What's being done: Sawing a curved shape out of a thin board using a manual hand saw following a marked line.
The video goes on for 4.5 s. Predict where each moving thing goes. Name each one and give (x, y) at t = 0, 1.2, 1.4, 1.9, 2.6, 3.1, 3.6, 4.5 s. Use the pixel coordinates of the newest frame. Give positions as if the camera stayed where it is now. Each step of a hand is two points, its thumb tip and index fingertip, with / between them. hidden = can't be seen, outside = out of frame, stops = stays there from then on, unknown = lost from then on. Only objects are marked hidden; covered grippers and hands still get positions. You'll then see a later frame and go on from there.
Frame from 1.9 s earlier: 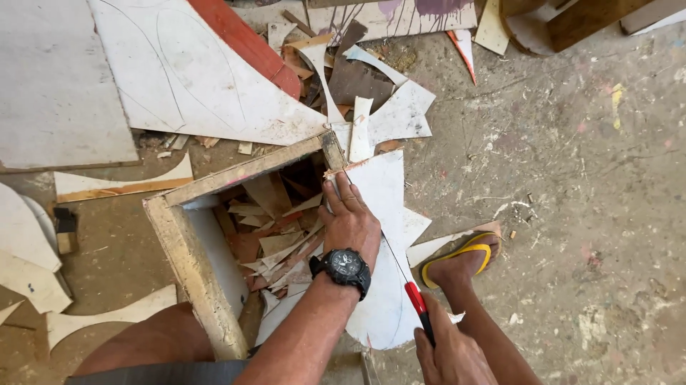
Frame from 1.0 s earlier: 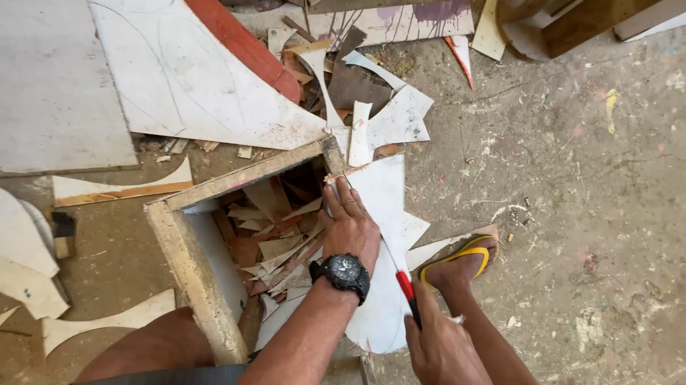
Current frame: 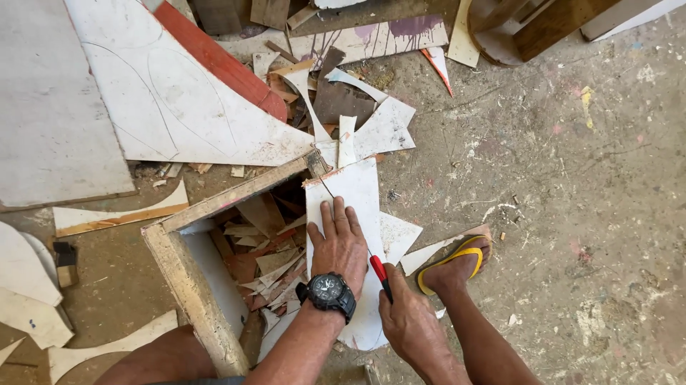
left hand: (342, 243)/(346, 206) (339, 240)/(348, 208) (340, 240)/(347, 209) (346, 242)/(352, 211) (345, 242)/(355, 208) (339, 304)/(325, 259) (356, 295)/(348, 244) (372, 280)/(360, 214)
right hand: (383, 293)/(389, 265) (388, 300)/(390, 282) (387, 302)/(391, 276) (388, 309)/(395, 273) (384, 308)/(395, 268) (394, 310)/(402, 273) (389, 313)/(397, 278) (388, 299)/(396, 261)

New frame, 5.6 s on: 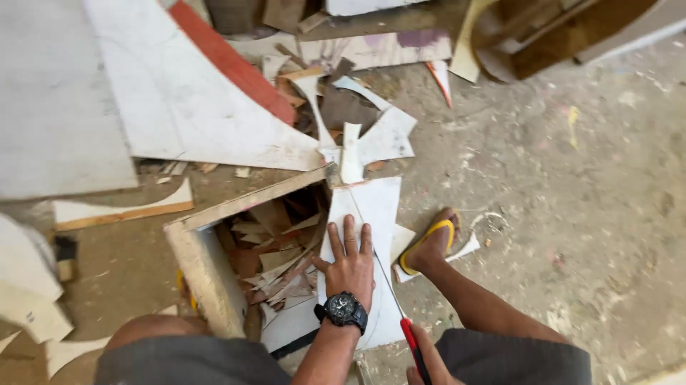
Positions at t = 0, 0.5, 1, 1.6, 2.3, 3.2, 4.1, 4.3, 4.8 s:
hand saw with red and black handle: (396, 298) (375, 264) (392, 293) (389, 284) (385, 273) (388, 289) (386, 277) (384, 273) (381, 269)
thin white board with marked curve: (361, 263) (355, 260) (357, 260) (356, 257) (359, 257) (356, 255) (358, 256) (356, 253) (352, 252)
left hand: (352, 258)/(367, 225) (357, 276)/(361, 226) (362, 281)/(363, 223) (361, 275)/(362, 219) (362, 268)/(363, 219) (365, 279)/(362, 217) (367, 279)/(362, 217) (367, 274)/(362, 216) (346, 252)/(360, 218)
right hand: (410, 365)/(415, 322) (384, 309)/(387, 268) (413, 352)/(406, 305) unknown

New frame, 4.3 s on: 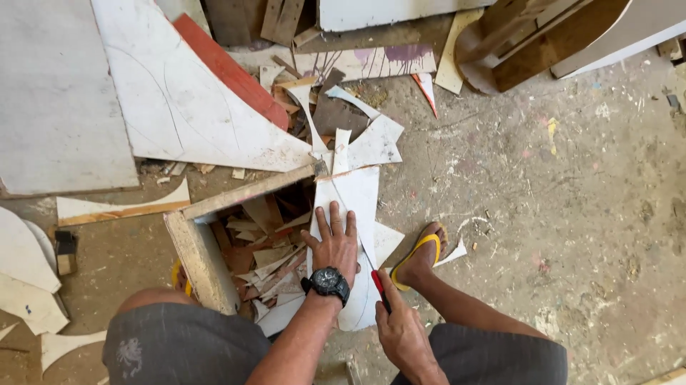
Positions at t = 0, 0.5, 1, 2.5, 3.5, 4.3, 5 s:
hand saw with red and black handle: (370, 262) (366, 258) (363, 258) (376, 281) (366, 267) (368, 260) (376, 278)
left hand: (356, 267)/(352, 212) (337, 246)/(350, 215) (337, 246)/(349, 214) (335, 245)/(347, 215) (339, 248)/(348, 213) (348, 253)/(353, 220) (341, 249)/(352, 220)
right hand: (379, 303)/(380, 266) (377, 301)/(380, 266) (377, 300)/(377, 264) (391, 332)/(392, 295) (376, 307)/(377, 270) (378, 304)/(379, 268) (383, 317)/(383, 282)

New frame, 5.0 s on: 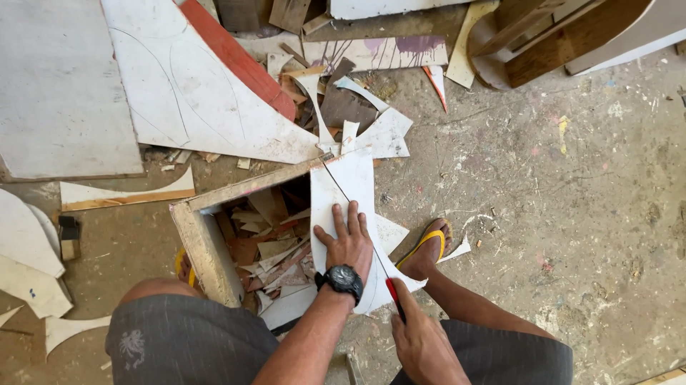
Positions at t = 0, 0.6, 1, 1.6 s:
hand saw with red and black handle: (384, 268) (380, 263) (392, 289) (382, 252)
left hand: (347, 239)/(359, 209) (355, 249)/(359, 207) (362, 258)/(359, 207) (363, 258)/(361, 209)
right hand: (390, 308)/(391, 273) (391, 305)/(390, 272) (413, 344)/(412, 300) (387, 294)/(388, 260)

